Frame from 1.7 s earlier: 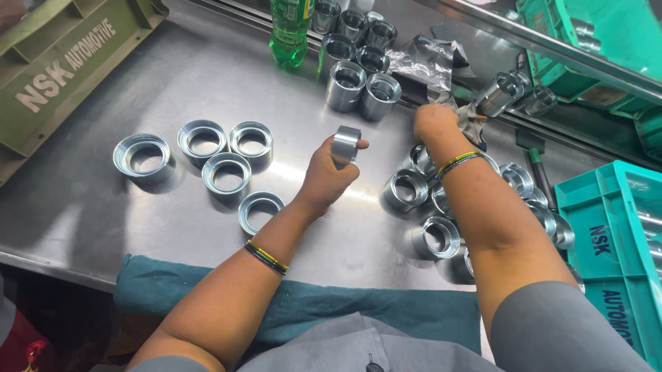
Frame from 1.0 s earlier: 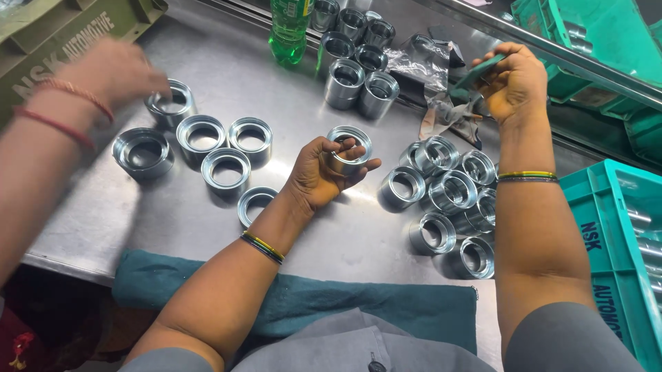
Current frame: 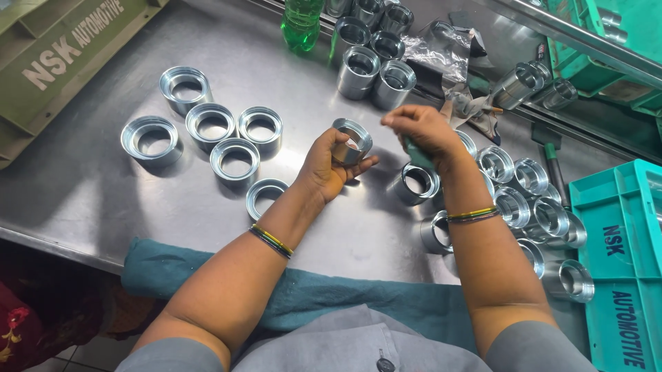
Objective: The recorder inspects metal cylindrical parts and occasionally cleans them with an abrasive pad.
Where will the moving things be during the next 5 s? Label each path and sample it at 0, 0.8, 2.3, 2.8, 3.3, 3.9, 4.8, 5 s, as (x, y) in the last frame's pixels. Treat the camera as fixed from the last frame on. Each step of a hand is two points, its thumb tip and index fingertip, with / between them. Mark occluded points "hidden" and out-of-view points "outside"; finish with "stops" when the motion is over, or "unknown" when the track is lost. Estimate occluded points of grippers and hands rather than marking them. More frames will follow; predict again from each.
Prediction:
shiny steel cylindrical ring: (350, 142) (359, 152) (349, 146) (346, 142) (340, 139) (348, 149) (365, 170) (360, 163)
green abrasive pad: (418, 154) (407, 168) (418, 133) (420, 130) (403, 139) (403, 146) (384, 148) (390, 152)
left hand: (345, 134)/(352, 133) (360, 158)/(369, 153) (334, 115)/(353, 136) (337, 114)/(341, 134) (320, 111)/(332, 134) (322, 117)/(346, 141) (353, 141)/(361, 161) (341, 136)/(357, 153)
right hand: (386, 121)/(385, 123) (376, 142)/(379, 137) (425, 122)/(427, 109) (430, 121)/(430, 118) (410, 136)/(412, 123) (395, 142)/(399, 132) (375, 152)/(381, 144) (378, 160)/(384, 162)

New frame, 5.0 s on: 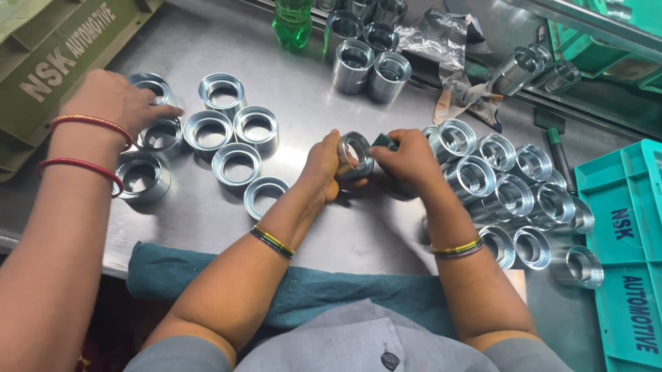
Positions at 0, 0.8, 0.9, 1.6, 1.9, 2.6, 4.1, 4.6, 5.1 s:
shiny steel cylindrical ring: (355, 156) (350, 156) (350, 153) (351, 151) (348, 151) (348, 148) (343, 132) (351, 148) (355, 149)
green abrasive pad: (385, 144) (391, 135) (390, 136) (364, 125) (371, 129) (426, 119) (419, 131) stops
left hand: (334, 130)/(351, 146) (343, 127)/(348, 142) (352, 137)/(354, 143) (352, 152)/(357, 152) (349, 151)/(350, 146) (346, 139)/(348, 143) (336, 123)/(344, 138) (334, 125)/(341, 148) (363, 144)/(353, 146)
right hand: (372, 152)/(379, 154) (377, 136)/(381, 139) (375, 138)/(379, 140) (357, 134)/(361, 128) (363, 138)/(371, 137) (424, 106)/(424, 107) (412, 121)/(419, 115) stops

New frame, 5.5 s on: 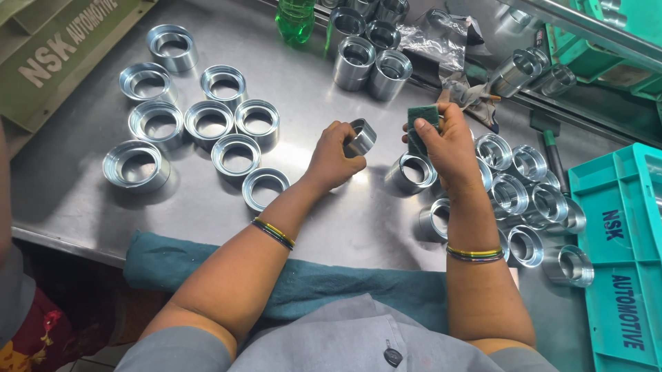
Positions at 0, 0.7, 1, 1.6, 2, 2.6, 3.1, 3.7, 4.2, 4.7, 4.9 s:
shiny steel cylindrical ring: (359, 137) (346, 131) (344, 133) (355, 136) (353, 137) (358, 144) (360, 148) (354, 145) (356, 144) (356, 141) (358, 130)
green abrasive pad: (422, 126) (412, 138) (413, 138) (427, 144) (425, 147) (425, 148) hidden hidden hidden hidden (400, 107)
left hand: (362, 158)/(352, 143) (363, 151)/(345, 141) (360, 153)/(345, 146) (360, 161)/(360, 135) (366, 161)/(349, 140) (354, 168)/(362, 152) (353, 167)/(360, 145) (349, 160)/(357, 136) (348, 158)/(355, 134) (354, 156)/(360, 133) (356, 153)/(365, 117)
right hand: (419, 120)/(424, 112) (422, 126)/(402, 123) (422, 127)/(402, 125) (436, 109)/(416, 128) (427, 114)/(414, 131) (427, 113)/(412, 130) (363, 113)/(354, 111) (357, 104)/(357, 80) (360, 92)/(363, 69) (356, 91)/(359, 60) (436, 73)/(421, 61)

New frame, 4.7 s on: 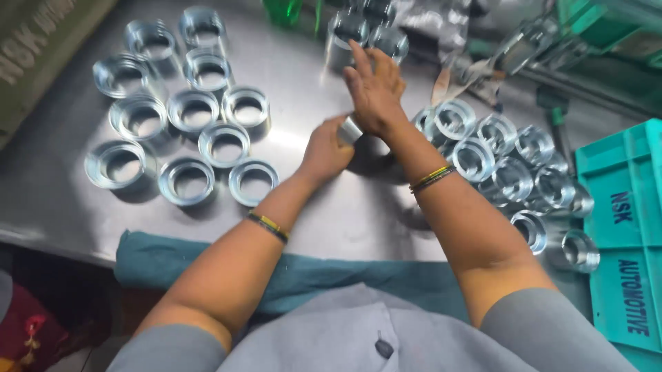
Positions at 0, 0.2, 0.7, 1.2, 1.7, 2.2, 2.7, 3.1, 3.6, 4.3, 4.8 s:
shiny steel cylindrical ring: (350, 130) (350, 119) (361, 121) (363, 123) (350, 123) (367, 139) (430, 149) stops
shiny steel cylindrical ring: (245, 109) (245, 109) (245, 109) (245, 109) (245, 109) (245, 109) (307, 119) (377, 133) stops
left hand: (350, 145)/(355, 122) (352, 143)/(358, 105) (364, 142)/(362, 108) (370, 147)/(361, 106) (313, 106)/(340, 119) (339, 103)/(338, 116) (330, 140)/(311, 121) (377, 155)/(377, 130) (368, 155)/(375, 122) (382, 153)/(386, 125) (367, 114)/(375, 136)
right hand: (347, 78)/(348, 46) (428, 54)/(412, 43) (362, 128)/(364, 108) (376, 124)/(369, 105) (390, 124)/(368, 128) (367, 163)/(373, 154) (376, 168)/(383, 146) (398, 118)/(360, 129) (390, 124)/(378, 107) (404, 115)/(367, 129) (399, 122)/(371, 127)

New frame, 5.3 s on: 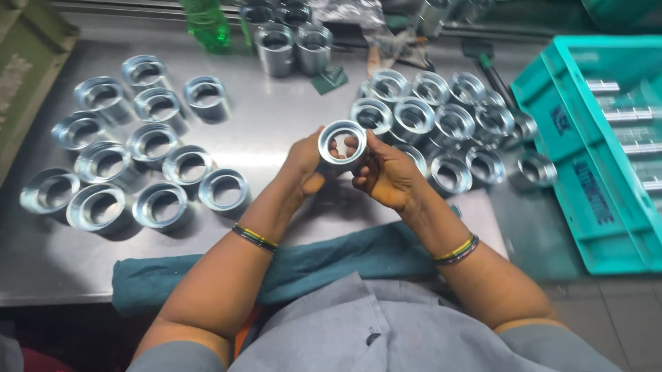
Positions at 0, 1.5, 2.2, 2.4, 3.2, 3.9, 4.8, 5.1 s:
green abrasive pad: (330, 80) (330, 80) (330, 80) (330, 80) (330, 80) (330, 80) (281, 108) (294, 99)
shiny steel cylindrical ring: (342, 145) (464, 157) stops
shiny steel cylindrical ring: (224, 191) (264, 175) (321, 157) (323, 158) (326, 156) (306, 154) (276, 132) (276, 138)
stained grey and orange rag: (398, 49) (398, 49) (398, 49) (398, 49) (398, 49) (398, 49) (398, 49) (398, 35)
left hand: (320, 126)/(332, 139) (263, 166)/(271, 167) (320, 172)/(317, 143) (321, 181)/(325, 144) (334, 179)/(328, 150) (274, 132)/(310, 154) (290, 148)/(278, 132) (282, 156)/(273, 139)
right hand: (371, 131)/(350, 143) (449, 181)/(457, 168) (332, 134)/(317, 138) (338, 130)/(317, 132) (338, 133)/(319, 154) (331, 138)/(313, 167) (302, 112)/(301, 108) (360, 54)/(369, 45)

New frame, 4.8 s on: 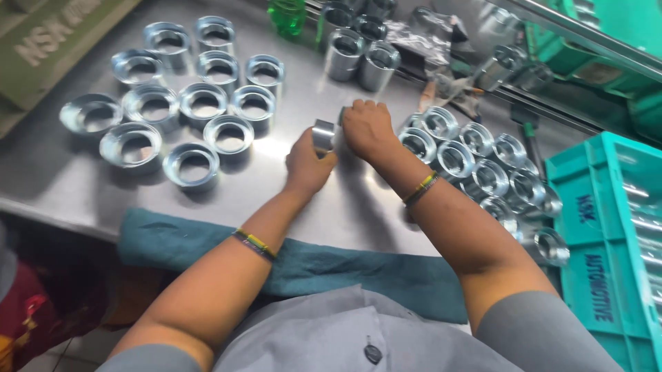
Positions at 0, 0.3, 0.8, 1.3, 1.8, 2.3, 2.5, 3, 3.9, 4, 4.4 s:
green abrasive pad: (343, 117) (365, 114) stops
shiny steel cylindrical ring: (324, 135) (324, 139) (320, 138) (322, 146) (332, 135) (339, 131) (340, 134) (344, 134) (366, 139) (370, 135) (370, 135)
shiny steel cylindrical ring: (229, 137) (229, 137) (229, 137) (229, 137) (229, 137) (229, 137) (229, 137) (229, 137) (280, 130) (297, 135) (354, 144)
stained grey and orange rag: (450, 94) (460, 85) (416, 59) (330, 119) (359, 101) (435, 89) stops
left hand: (334, 155)/(327, 136) (325, 160)/(321, 141) (327, 161)/(328, 141) (340, 143)/(336, 133) (345, 157)/(344, 133) (343, 160)/(343, 125) (348, 164)/(345, 127) (348, 165)/(345, 125) (326, 154)/(305, 118) (321, 157)/(304, 130) (352, 163)/(354, 144)
right hand: (352, 125)/(352, 121) (419, 90)/(429, 85) (412, 84)/(421, 70) (341, 139)/(342, 133) (375, 98)/(379, 96) (378, 109)/(364, 121) (362, 120)/(337, 129) (367, 130)/(344, 129) (360, 165)/(359, 152) (351, 176)/(349, 165) (385, 130)/(343, 153)

